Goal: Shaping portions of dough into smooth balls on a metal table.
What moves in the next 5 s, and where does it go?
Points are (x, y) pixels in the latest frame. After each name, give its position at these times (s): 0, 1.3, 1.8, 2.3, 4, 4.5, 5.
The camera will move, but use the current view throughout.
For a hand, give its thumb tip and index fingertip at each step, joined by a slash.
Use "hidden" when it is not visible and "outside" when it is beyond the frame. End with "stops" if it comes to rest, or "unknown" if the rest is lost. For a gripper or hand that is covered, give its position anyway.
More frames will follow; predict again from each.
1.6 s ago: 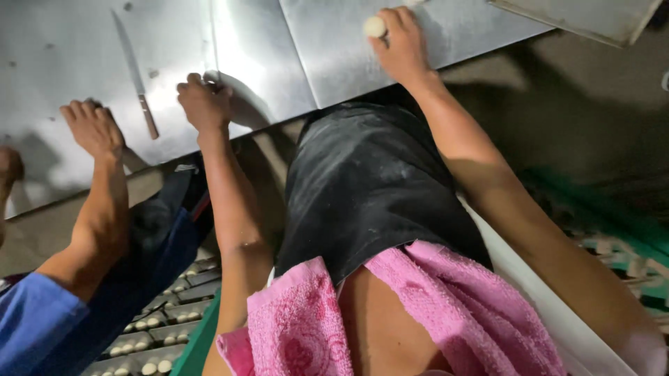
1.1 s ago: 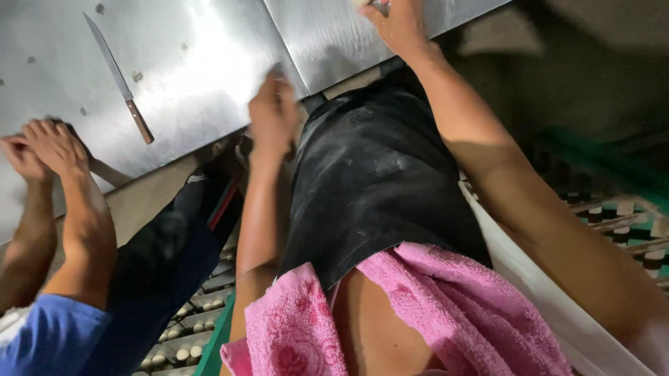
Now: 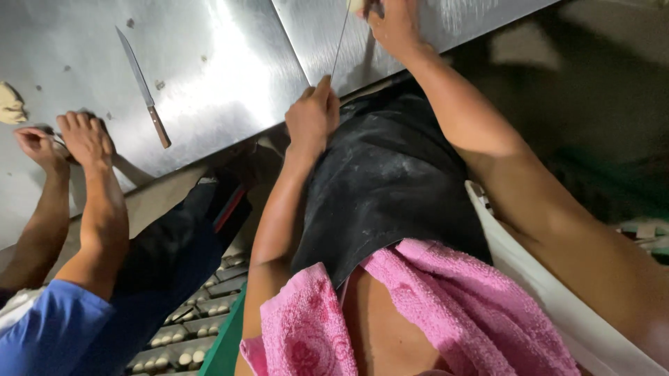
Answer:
long round-tipped knife with wooden handle: (340, 50) (352, 82) (346, 53) (248, 83) (184, 113) (236, 85) (204, 88)
small dough ball: hidden outside outside (370, 14) hidden hidden hidden
left hand: (330, 91)/(328, 74) (333, 125)/(332, 109) (334, 87)/(334, 72) (242, 125)/(233, 108) (236, 119)/(220, 111) (235, 119)/(219, 113) (236, 54)/(207, 40)

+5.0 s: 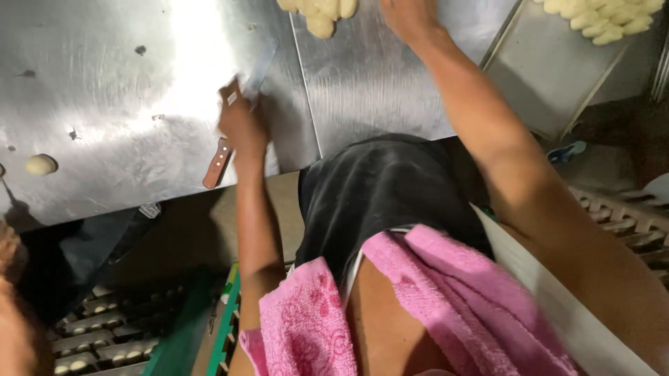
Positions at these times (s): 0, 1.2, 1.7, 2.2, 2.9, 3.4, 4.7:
long round-tipped knife with wooden handle: (239, 117) (236, 101) stops
left hand: (258, 98)/(236, 79) (337, 98)/(326, 90) (325, 128)/(321, 119) (361, 73)/(359, 56) (361, 50)/(360, 35) (314, 102)/(313, 88) (322, 81)/(323, 68)

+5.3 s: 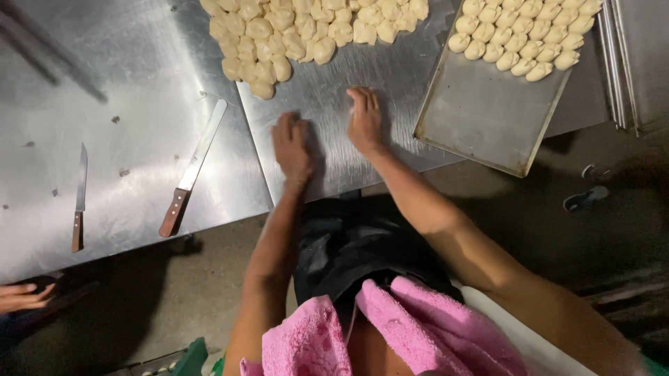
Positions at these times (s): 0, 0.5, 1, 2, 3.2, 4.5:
long round-tipped knife with wooden handle: (194, 168) (194, 168) (203, 195) (295, 173) hidden (316, 168)
small dough ball: hidden (303, 165) (315, 166) (315, 145) hidden (292, 138)
small dough ball: hidden (344, 129) (353, 138) (353, 138) hidden (329, 133)
left hand: (302, 134)/(300, 121) (302, 173)/(304, 157) (251, 188)/(227, 168) (283, 192)/(283, 180) (293, 174)/(293, 164) (296, 201)/(297, 188)
right hand: (354, 108)/(352, 91) (344, 146)/(340, 130) (319, 171)/(325, 144) (318, 150)/(322, 138) unknown

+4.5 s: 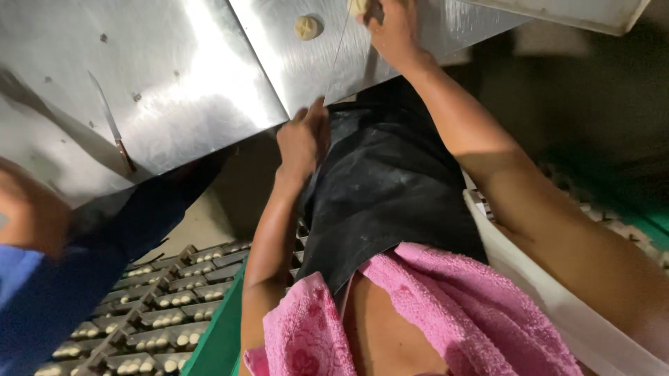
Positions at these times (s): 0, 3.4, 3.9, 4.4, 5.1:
long round-tipped knife with wooden handle: (334, 68) (165, 91) (91, 44) stops
left hand: (323, 114)/(321, 98) (197, 107)/(191, 104) outside outside (298, 33)/(290, 24)

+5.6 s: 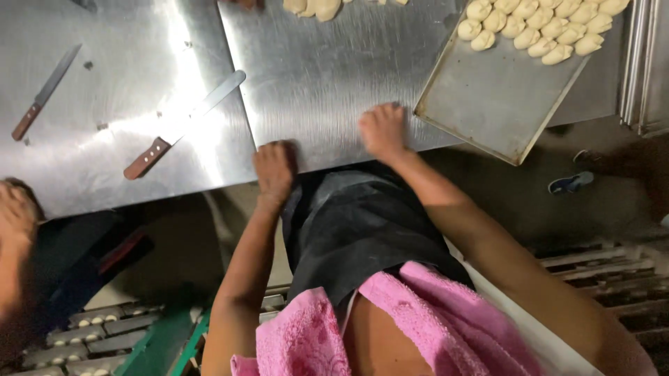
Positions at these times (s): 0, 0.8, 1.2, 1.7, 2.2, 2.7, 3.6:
small dough ball: hidden hidden hidden hidden (270, 116) (275, 118) (283, 120)
left hand: (289, 152)/(285, 142) (282, 126)/(280, 114) (306, 107)/(307, 95) (286, 103)/(282, 88) (273, 124)/(271, 109) (291, 118)/(294, 100) (287, 123)/(280, 104)
right hand: (358, 121)/(359, 116) (372, 93)/(373, 90) (322, 69)/(317, 61) (350, 55)/(353, 49) (362, 78)/(364, 69) (330, 81)/(325, 72) (340, 105)/(341, 85)

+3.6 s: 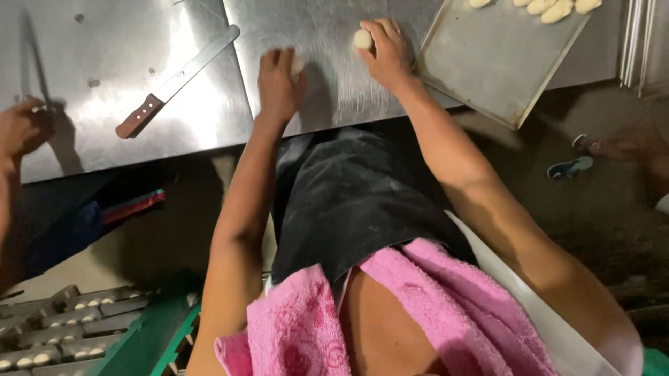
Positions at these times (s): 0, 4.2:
long round-tipped knife with wooden handle: (178, 82) (336, 87)
small dough ball: (296, 67) (334, 52)
left hand: (300, 70)/(293, 47) (297, 130)/(306, 108)

